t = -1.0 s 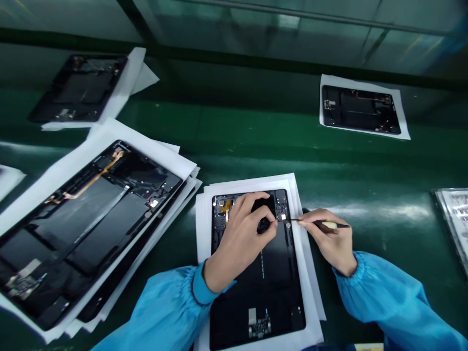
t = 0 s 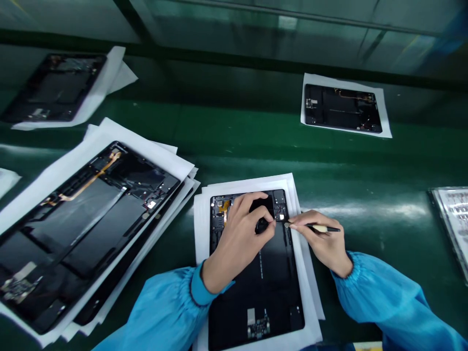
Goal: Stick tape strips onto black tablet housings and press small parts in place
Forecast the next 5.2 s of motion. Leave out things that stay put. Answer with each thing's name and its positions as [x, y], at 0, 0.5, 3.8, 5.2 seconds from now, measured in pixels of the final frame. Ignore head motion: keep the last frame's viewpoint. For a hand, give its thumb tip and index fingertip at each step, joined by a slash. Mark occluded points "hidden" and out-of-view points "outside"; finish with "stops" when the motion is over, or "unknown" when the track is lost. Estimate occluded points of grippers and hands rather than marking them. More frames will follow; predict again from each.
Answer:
black tweezers with yellow tape band: [314, 227] [336, 216] outside [280, 340]
left hand: [269, 220]/[270, 226] [259, 222]/[263, 215] [260, 232]/[257, 233] [262, 224]/[258, 227]
right hand: [293, 226]/[296, 229] [329, 208]/[311, 223] [334, 345]/[309, 314] [282, 321]/[264, 298]

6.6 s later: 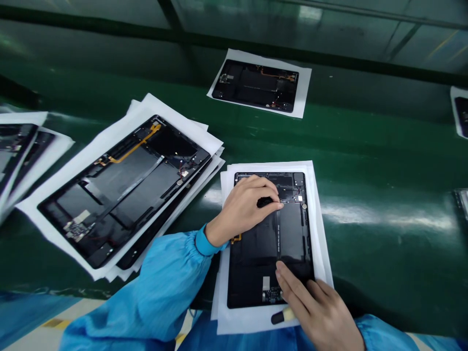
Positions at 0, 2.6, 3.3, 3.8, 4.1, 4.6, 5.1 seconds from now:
black tweezers with yellow tape band: [288, 314] [347, 201] [343, 80] [348, 74] [355, 66] hidden hidden
black tablet housing on white sheet: [271, 239] [263, 222] [308, 58] [273, 65] stops
black tablet housing on white sheet: [256, 86] [256, 86] [256, 86] [160, 48] [138, 32] hidden hidden
left hand: [282, 205]/[278, 206] [230, 228]/[226, 220] unknown
right hand: [290, 296]/[277, 276] [341, 201]/[332, 201] [336, 72]/[341, 71] [236, 83]/[245, 82] [217, 67]/[226, 65] unknown

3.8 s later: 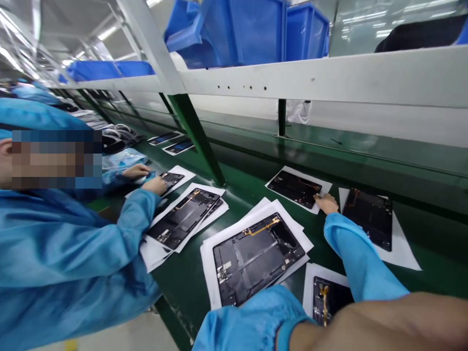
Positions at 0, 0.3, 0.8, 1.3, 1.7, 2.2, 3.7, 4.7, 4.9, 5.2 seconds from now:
black tweezers with yellow tape band: [421, 237] [431, 251] outside outside outside outside outside outside outside outside
black tablet housing on white sheet: [294, 188] [290, 185] outside hidden outside outside stops
right hand: [317, 198]/[321, 197] [309, 190]/[314, 188] [452, 294]/outside outside outside outside outside outside outside outside

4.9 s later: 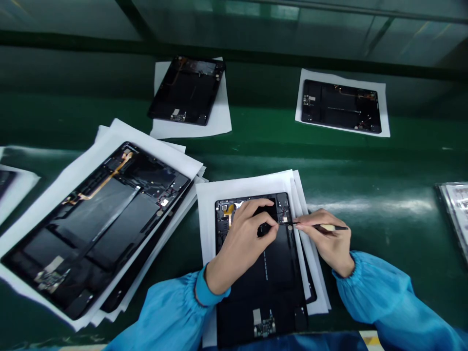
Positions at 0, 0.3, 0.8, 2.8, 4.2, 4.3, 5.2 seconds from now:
black tweezers with yellow tape band: [319, 226] [333, 222] [273, 265] [382, 232] [292, 314] [293, 313] hidden
curled white tape backing strip: hidden hidden hidden [358, 194] [380, 199] stops
left hand: [272, 225]/[275, 231] [272, 224]/[277, 221] [246, 289]/[258, 282] unknown
right hand: [297, 227]/[302, 228] [323, 219]/[316, 228] [281, 260]/[261, 263] [387, 236]/[378, 223] [295, 296]/[280, 285] [296, 296]/[280, 286] [282, 344]/[268, 321]

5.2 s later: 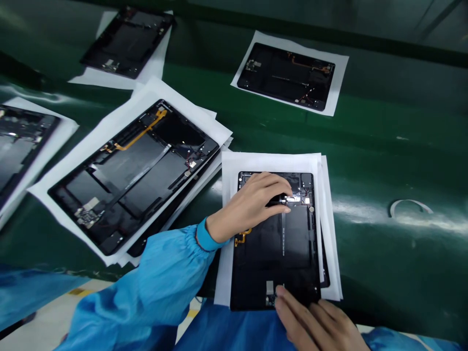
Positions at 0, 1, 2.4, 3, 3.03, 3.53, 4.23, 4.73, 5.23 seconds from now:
black tweezers with yellow tape band: hidden [332, 249] [394, 93] [313, 118] [305, 118] [321, 73] hidden [360, 219] [358, 226]
black tablet housing on white sheet: [276, 241] [277, 238] [353, 90] [341, 82] stops
black tablet housing on white sheet: [287, 76] [287, 76] [238, 64] [226, 50] [227, 51] [263, 65] [304, 273] [282, 249] [282, 249]
left hand: [288, 209]/[290, 199] [235, 250]/[231, 253] [294, 94]/[288, 84] [271, 89]/[266, 74] [268, 90]/[263, 75] [266, 92]/[258, 11] [250, 259]/[239, 272] [283, 216]/[281, 200] [306, 206]/[306, 209]
right hand: [294, 319]/[279, 297] [326, 248]/[328, 256] [387, 80]/[383, 88] [306, 111]/[305, 114] [298, 112]/[297, 115] [296, 68]/[298, 79] unknown

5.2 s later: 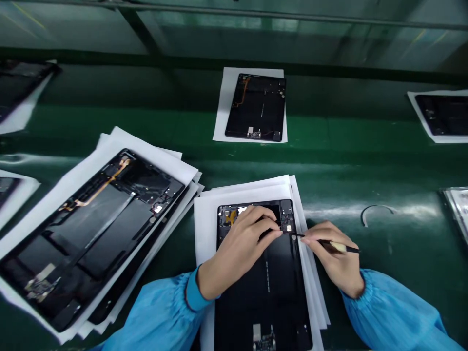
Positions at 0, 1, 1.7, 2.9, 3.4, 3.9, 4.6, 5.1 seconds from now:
black tweezers with yellow tape band: [329, 244] [332, 242] [321, 239] [346, 231] [290, 335] outside [315, 333] [396, 244]
curled white tape backing strip: hidden hidden hidden hidden hidden [273, 341] [284, 322] [381, 216]
left hand: [279, 230]/[280, 233] [276, 232]/[277, 238] [276, 232]/[278, 238] [276, 233]/[279, 226] outside/[268, 344] outside unknown
right hand: [306, 239]/[305, 242] [305, 237]/[306, 237] [297, 239]/[299, 240] [330, 224]/[307, 224] [283, 314]/[272, 315] outside [302, 320]/[291, 311] [382, 234]/[371, 220]

